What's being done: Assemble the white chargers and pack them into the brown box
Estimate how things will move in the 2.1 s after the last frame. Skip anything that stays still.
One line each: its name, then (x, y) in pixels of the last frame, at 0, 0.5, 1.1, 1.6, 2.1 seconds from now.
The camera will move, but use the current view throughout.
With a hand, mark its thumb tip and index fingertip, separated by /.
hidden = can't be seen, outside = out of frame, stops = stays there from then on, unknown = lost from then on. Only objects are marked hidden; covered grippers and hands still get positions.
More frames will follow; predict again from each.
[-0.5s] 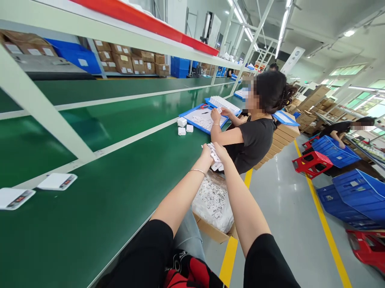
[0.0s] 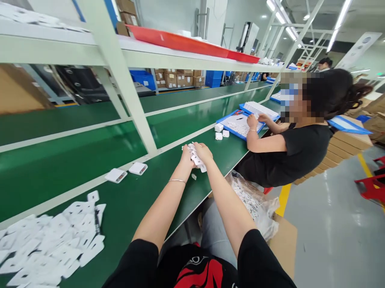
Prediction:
handful of white cover plates: (196, 156) (172, 161) (168, 160) (167, 170) (170, 170)
right hand: (194, 142)/(196, 146) (174, 151)/(175, 148) (169, 157)/(170, 152) (187, 149)/(183, 149) (189, 160)/(184, 157)

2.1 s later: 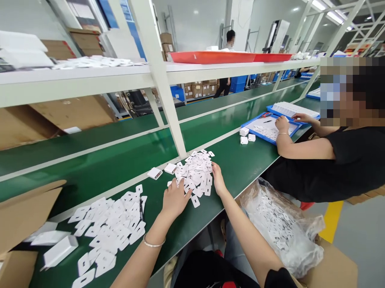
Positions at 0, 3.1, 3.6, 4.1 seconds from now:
left hand: (190, 188)/(183, 179) (257, 211)/(254, 213) (254, 215)/(252, 217) (256, 214)/(253, 216)
right hand: (215, 165)/(210, 162) (264, 216)/(270, 216) stops

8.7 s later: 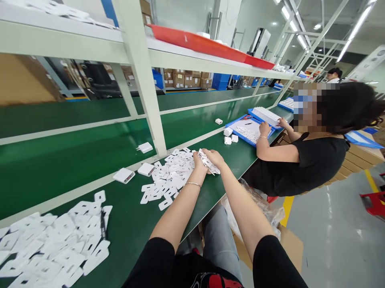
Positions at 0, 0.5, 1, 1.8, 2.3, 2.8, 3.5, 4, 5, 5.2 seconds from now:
handful of white cover plates: (208, 162) (209, 156) (210, 152) (213, 154) (212, 157) (207, 157) (205, 158) (205, 160) (201, 166) (200, 166)
left hand: (200, 150)/(205, 152) (205, 150)/(204, 150) (204, 154)/(197, 153) (215, 162)/(214, 155) (228, 186)/(232, 180) (201, 196)/(212, 188) (220, 210)/(223, 193) (221, 201)/(222, 192) (220, 204)/(222, 194) (219, 205)/(221, 197)
right hand: (202, 148)/(205, 154) (212, 147)/(212, 149) (224, 147)/(217, 146) (238, 145)/(226, 145) (223, 157)/(225, 154) (206, 167)/(212, 159) (215, 146)/(215, 141) (210, 137)/(205, 138) (216, 148)/(217, 147) (208, 151)/(208, 148)

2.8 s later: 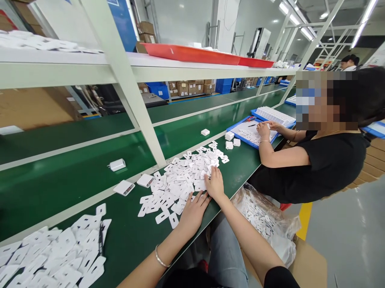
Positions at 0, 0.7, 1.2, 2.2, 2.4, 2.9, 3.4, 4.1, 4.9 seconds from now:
handful of white cover plates: (204, 165) (204, 166) (205, 167) (201, 174) (200, 174) (194, 175) stops
white charger body: hidden hidden hidden outside outside outside (63, 175) (25, 244) (83, 219)
white slotted cover plate: hidden hidden hidden hidden hidden hidden hidden (153, 176) (102, 218)
left hand: (200, 207)/(211, 198) (220, 223)/(223, 203) (221, 213)/(222, 202) (219, 217)/(221, 205) (218, 218)/(220, 209) (124, 157)/(125, 147) (88, 174)/(80, 170) (100, 212)/(79, 206) (93, 220)/(104, 212)
right hand: (205, 175)/(211, 166) (213, 152)/(215, 147) (209, 143)/(205, 145) (214, 155)/(216, 153) (206, 159)/(207, 155) (180, 153)/(182, 152) (197, 165)/(198, 160) (150, 179)/(156, 178) (105, 217)/(99, 214)

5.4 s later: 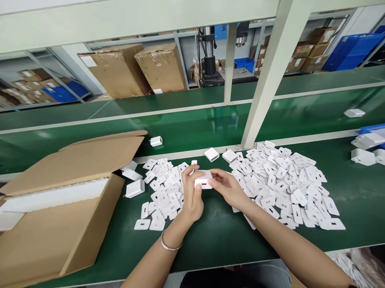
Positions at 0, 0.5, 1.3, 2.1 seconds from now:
white charger body: (203, 178) (207, 176) (206, 178) (211, 174)
white slotted cover plate: (203, 184) (207, 182) (207, 184) (210, 179)
left hand: (197, 185)/(204, 174) (204, 183)/(209, 172) (200, 180)/(208, 174) (207, 180)/(206, 166)
right hand: (206, 179)/(205, 175) (207, 183)/(210, 174) (209, 180)/(211, 177) (209, 181)/(212, 172)

